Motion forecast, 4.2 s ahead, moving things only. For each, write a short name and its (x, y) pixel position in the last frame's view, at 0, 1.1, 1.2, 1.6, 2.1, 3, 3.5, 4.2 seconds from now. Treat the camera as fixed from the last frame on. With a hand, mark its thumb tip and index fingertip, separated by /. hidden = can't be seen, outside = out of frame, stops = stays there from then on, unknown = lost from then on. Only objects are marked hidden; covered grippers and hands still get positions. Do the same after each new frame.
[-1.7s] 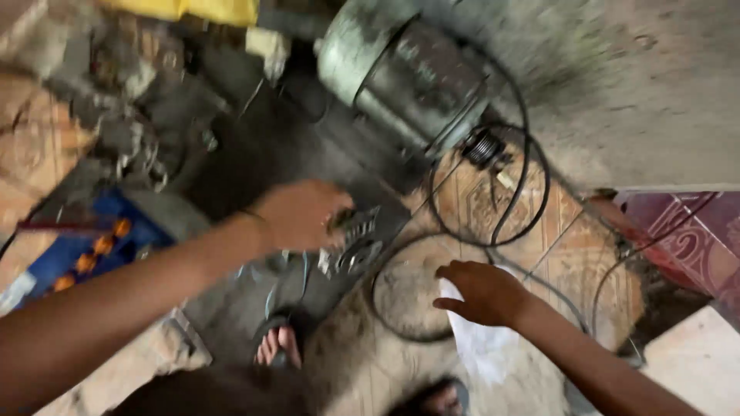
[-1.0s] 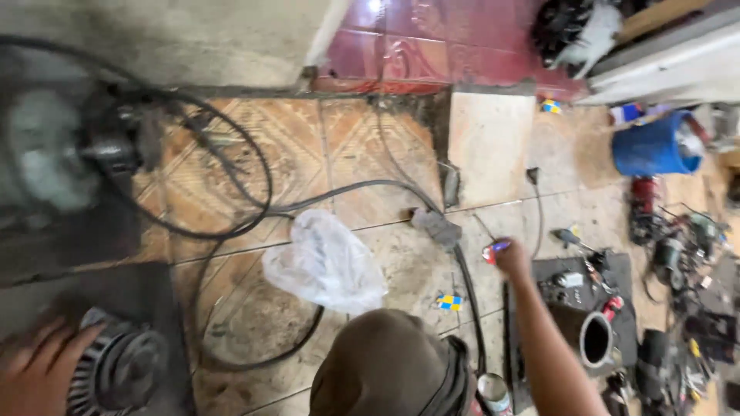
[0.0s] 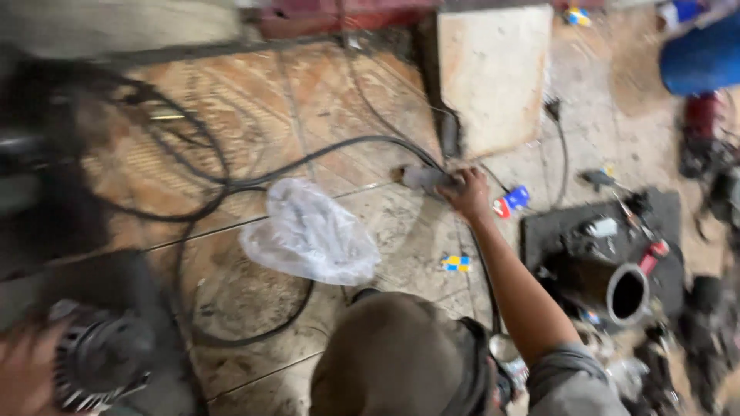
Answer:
open metal alternator: (102, 358) outside outside (21, 415) (47, 399) (48, 396) (39, 387) (7, 397)
dark gray cloth scrap: (428, 178) hidden hidden hidden outside outside outside outside
left hand: outside/(61, 316) outside outside outside outside/(109, 412) (101, 387)/(103, 379) (89, 381)/(99, 370) (101, 384)/(72, 389)
right hand: (441, 188)/(461, 166) outside outside (97, 396)/(42, 380) (128, 378)/(70, 373) (116, 364)/(59, 363) (121, 355)/(65, 362) (72, 393)/(4, 379)

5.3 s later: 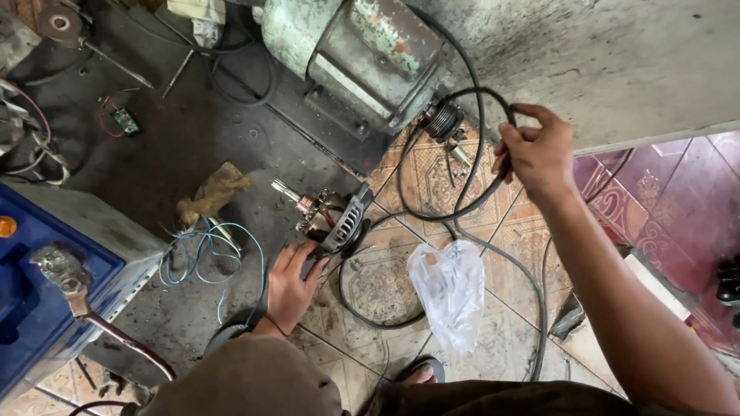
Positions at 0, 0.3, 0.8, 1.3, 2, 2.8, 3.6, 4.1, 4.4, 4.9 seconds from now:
open metal alternator: (338, 220) (338, 220) (339, 219) (336, 220) (339, 218) (342, 217) (351, 209) (343, 214) stops
dark gray cloth scrap: (312, 261) (312, 261) (312, 261) (310, 260) (313, 258) (327, 256) (348, 244) (324, 253) stops
black rubber drive belt: (456, 154) (455, 152) (456, 165) (443, 159) (413, 180) (406, 181) (412, 163) stops
left hand: (327, 258)/(316, 245) (326, 258)/(314, 245) (326, 257)/(314, 244) (325, 257)/(314, 245) (329, 256)/(317, 242) (345, 250)/(332, 238) (361, 242)/(348, 228) (337, 248)/(325, 233) (333, 252)/(321, 237) (330, 252)/(322, 239)
right hand: (506, 124)/(516, 111) (509, 122)/(522, 113) (498, 129)/(515, 120) (482, 135)/(500, 123) (387, 228)/(389, 219) (357, 290)/(362, 259) (340, 297)/(356, 245) (409, 200)/(401, 195) (370, 181)/(353, 173) (376, 196)/(373, 193)

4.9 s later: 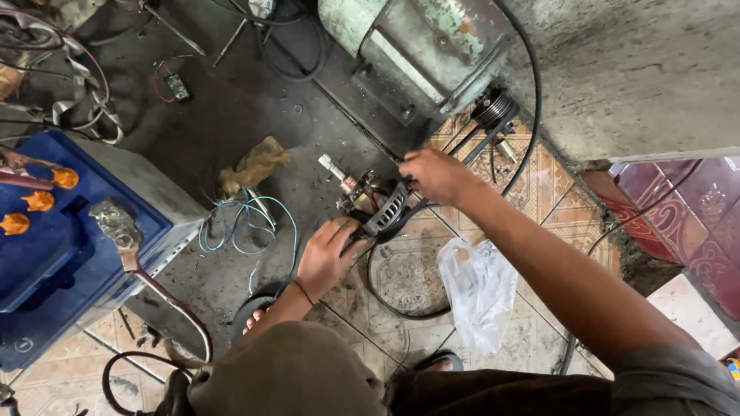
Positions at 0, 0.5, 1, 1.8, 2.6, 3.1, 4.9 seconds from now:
dark gray cloth scrap: (351, 240) (351, 237) (358, 244) (357, 244) (351, 248) (328, 253) hidden
left hand: (363, 239)/(356, 225) (361, 236)/(356, 223) (371, 243)/(364, 232) (370, 245)/(361, 231) (370, 244)/(358, 229) (355, 271)/(343, 242) unknown
right hand: (414, 186)/(411, 183) (417, 191)/(416, 187) (423, 198)/(422, 193) (419, 195)/(416, 189) (363, 245)/(403, 184) (363, 250)/(400, 185) (362, 238)/(390, 168)

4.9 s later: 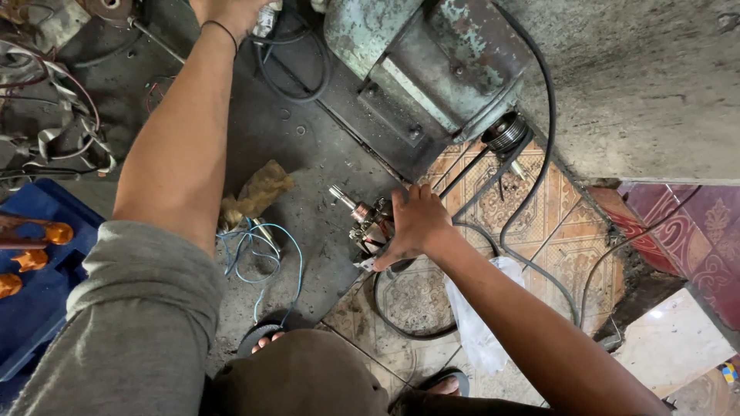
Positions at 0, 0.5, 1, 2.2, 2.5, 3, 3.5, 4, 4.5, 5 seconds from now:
open metal alternator: (377, 229) (383, 237) (377, 246) (382, 243) (384, 242) (385, 239) (389, 245) (383, 241) (373, 228) (382, 227)
dark gray cloth scrap: hidden hidden (336, 307) hidden hidden hidden hidden (356, 272) stops
black rubber drive belt: (472, 179) (472, 179) (472, 179) (472, 179) (472, 179) (472, 179) (472, 179) (472, 179) (472, 179) (526, 146)
right hand: (372, 273)/(399, 194) (387, 280)/(386, 182) (382, 283)/(381, 180) (371, 286)/(394, 182) (377, 284)/(395, 181) (380, 283)/(396, 183) (382, 292)/(401, 184) (381, 288)/(404, 184) (361, 265)/(400, 169) (595, 159)/(606, 147)

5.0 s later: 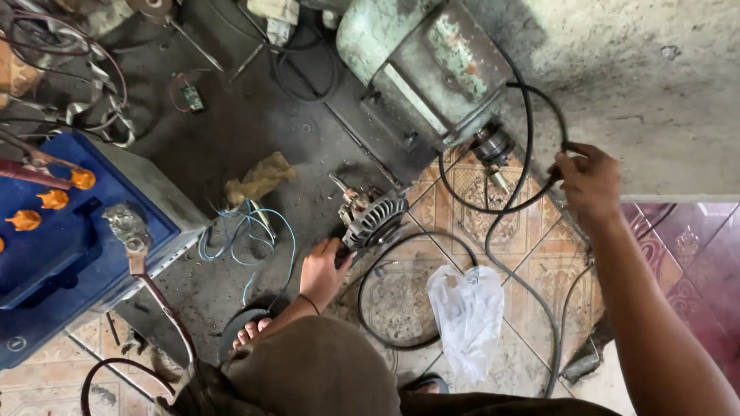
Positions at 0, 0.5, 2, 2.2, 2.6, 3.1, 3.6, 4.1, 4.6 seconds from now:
black rubber drive belt: (504, 149) (536, 178) (484, 192) (481, 187) (471, 189) (474, 188) (476, 177) (462, 188) (478, 178)
right hand: (560, 156)/(571, 149) (590, 162)/(588, 164) (490, 189)/(503, 177) (491, 179)/(503, 165) (480, 190)/(489, 178) (446, 220)/(450, 214) (432, 234)/(437, 213) (436, 229)/(441, 212) (486, 197)/(488, 192)

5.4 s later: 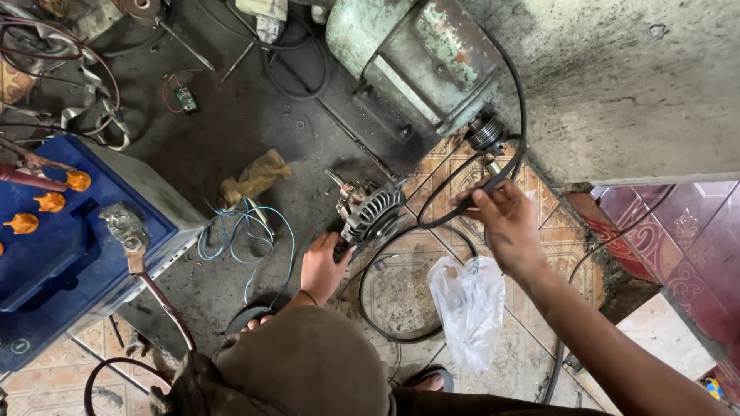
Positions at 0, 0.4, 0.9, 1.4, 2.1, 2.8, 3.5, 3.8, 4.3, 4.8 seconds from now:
dark gray cloth scrap: (341, 248) (341, 249) (342, 248) (341, 249) (341, 248) (342, 249) (343, 247) (343, 246) (357, 238) (361, 235)
black rubber drive belt: (468, 176) (476, 168) (466, 182) (463, 177) (476, 184) (463, 192) (442, 191) (442, 190) (448, 180) (448, 180)
left hand: (350, 247)/(339, 246) (350, 247)/(341, 247) (352, 248)/(340, 248) (352, 247)/(340, 249) (351, 247)/(340, 248) (351, 249)/(340, 246) (351, 247)/(342, 244) (355, 248)/(343, 243) (361, 243)/(352, 233) (364, 243)/(355, 228)
right hand: (477, 194)/(479, 186) (479, 186)/(480, 179) (481, 195)/(484, 187) (465, 200)/(464, 187) (500, 181)/(489, 189) (432, 234)/(419, 245) (385, 297)/(387, 255) (379, 299)/(386, 249) (380, 298)/(393, 237) (417, 241)/(410, 219)

